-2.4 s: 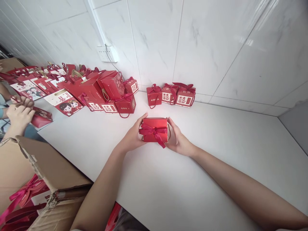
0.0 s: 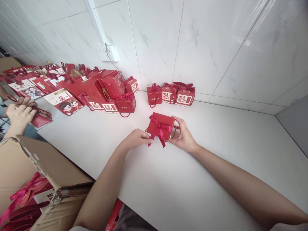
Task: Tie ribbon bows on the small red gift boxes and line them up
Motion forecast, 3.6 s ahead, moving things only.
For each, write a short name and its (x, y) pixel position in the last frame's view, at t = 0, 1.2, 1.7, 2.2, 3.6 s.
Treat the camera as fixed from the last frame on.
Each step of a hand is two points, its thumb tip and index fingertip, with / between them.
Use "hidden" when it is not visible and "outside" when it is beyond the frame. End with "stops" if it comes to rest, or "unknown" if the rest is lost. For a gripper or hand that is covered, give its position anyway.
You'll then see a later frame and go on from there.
small red gift box with ribbon bow: (161, 127) (157, 141) (157, 141) (157, 141) (159, 143)
left hand: (155, 141)/(150, 147) (155, 134)/(156, 135) (154, 135)/(155, 136) (154, 135)/(154, 133) (143, 150)/(136, 159)
right hand: (166, 139)/(172, 117) (181, 123)/(176, 126) (160, 132)/(163, 137) unknown

